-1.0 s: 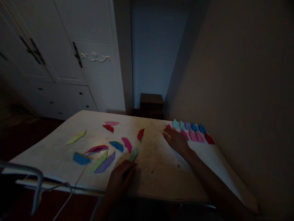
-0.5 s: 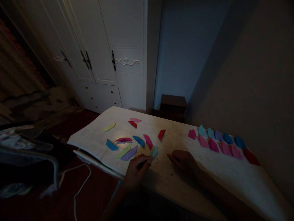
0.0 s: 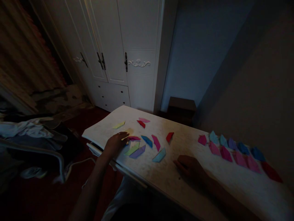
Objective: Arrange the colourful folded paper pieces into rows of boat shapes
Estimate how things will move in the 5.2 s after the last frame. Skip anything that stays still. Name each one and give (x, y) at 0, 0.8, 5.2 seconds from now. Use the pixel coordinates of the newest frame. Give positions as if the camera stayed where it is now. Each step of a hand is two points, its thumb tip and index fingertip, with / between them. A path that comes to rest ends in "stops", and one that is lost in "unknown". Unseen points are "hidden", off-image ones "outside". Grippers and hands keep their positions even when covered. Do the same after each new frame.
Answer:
magenta paper boat: (133, 139) (137, 134) (277, 185)
left hand: (127, 139)/(130, 136) (132, 136)/(135, 136) (247, 187)/(243, 183)

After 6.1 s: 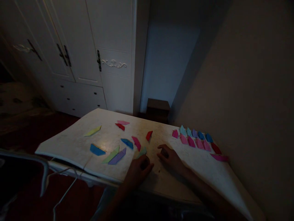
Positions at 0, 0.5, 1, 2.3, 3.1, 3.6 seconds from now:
magenta paper boat: (137, 143) (137, 143) (135, 145) (201, 153) stops
left hand: (153, 163)/(148, 167) (150, 161)/(145, 165) (149, 161)/(144, 164) (150, 157)/(142, 161) stops
right hand: (158, 154)/(157, 149) (143, 141)/(135, 139) (139, 143)/(139, 142) (204, 160)/(201, 152) (200, 156)/(204, 149) (213, 163)/(207, 157)

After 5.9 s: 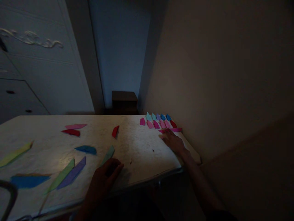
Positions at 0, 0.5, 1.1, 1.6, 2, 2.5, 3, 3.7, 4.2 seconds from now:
light green paper boat: (62, 176) (62, 176) (62, 176) (62, 176) (63, 174) (66, 170) (63, 170) (66, 169) (66, 160)
left hand: (123, 165)/(121, 167) (122, 165)/(121, 168) (120, 167)/(117, 169) (82, 185)/(83, 185) (58, 190)/(55, 183) (53, 188)/(52, 178) (54, 186)/(51, 176) (53, 186)/(56, 175) (57, 175)/(61, 170)
right hand: (162, 136)/(163, 131) (162, 139)/(165, 130) (145, 152)/(145, 153) (142, 156)/(143, 157) (144, 154)/(144, 155) (145, 153)/(145, 154) (145, 153)/(145, 154) (144, 154)/(144, 154) (143, 156)/(142, 157)

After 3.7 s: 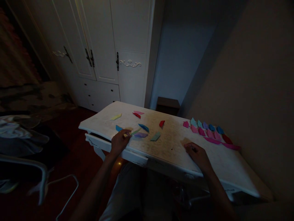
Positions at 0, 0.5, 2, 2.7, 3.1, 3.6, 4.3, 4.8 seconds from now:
light green paper boat: (134, 131) (137, 125) (196, 134) stops
yellow paper boat: (116, 117) (116, 117) (116, 117) (116, 117) (116, 117) (116, 117) (116, 117) (126, 116)
left hand: (130, 135)/(131, 131) (135, 129)/(134, 129) (194, 135)/(193, 131) (194, 135)/(194, 132) (180, 141)/(179, 142) (154, 142)/(152, 144) stops
right hand: (185, 145)/(184, 148) (184, 146)/(183, 149) (180, 148)/(179, 150) (182, 147)/(181, 149) (183, 147)/(181, 150) (151, 125)/(152, 129) (120, 118)/(119, 119) (133, 118)/(128, 116)

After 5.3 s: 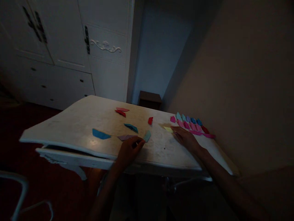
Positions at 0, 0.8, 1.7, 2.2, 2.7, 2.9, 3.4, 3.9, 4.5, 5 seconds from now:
yellow paper boat: (169, 129) (180, 133) (183, 132) stops
lavender paper boat: (125, 138) (125, 138) (125, 138) (125, 138) (125, 138) (129, 135) (132, 135) (188, 129) (201, 138) (200, 138)
left hand: (144, 142)/(144, 144) (147, 140)/(142, 140) (147, 141)/(142, 140) (143, 140)/(142, 139) (126, 139)/(123, 133) (126, 138)/(124, 137) (132, 139)/(128, 136) (186, 133)/(182, 128) (199, 139)/(197, 135) (198, 138)/(195, 134)
right hand: (175, 133)/(170, 128) (186, 138)/(182, 134) (187, 139)/(183, 136) (181, 145)/(185, 152) (181, 145)/(185, 152) (181, 145)/(184, 152) (181, 145)/(182, 151) (180, 143)/(183, 150) (180, 145)/(177, 145) (179, 145)/(176, 142)

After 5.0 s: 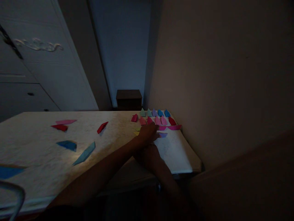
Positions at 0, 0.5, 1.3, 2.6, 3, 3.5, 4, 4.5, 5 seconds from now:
blue paper boat: (67, 145) (67, 145) (67, 145) (67, 145) (102, 142) (169, 135) (171, 138) (172, 132) (176, 126)
left hand: (159, 136)/(158, 131) (141, 139)/(142, 140) (84, 169)/(87, 170) (78, 166)/(80, 169) (78, 165)/(81, 168) (80, 165)/(84, 165) (82, 164)/(85, 164) (82, 164)/(84, 163) (80, 165)/(85, 164)
right hand: (134, 152)/(134, 147) (135, 151)/(138, 153) (112, 148)/(123, 155) (68, 143)/(73, 141) (103, 141)/(109, 138) (171, 132)/(174, 132) (173, 136)/(173, 133) (171, 135)/(171, 136) (179, 127)/(177, 124)

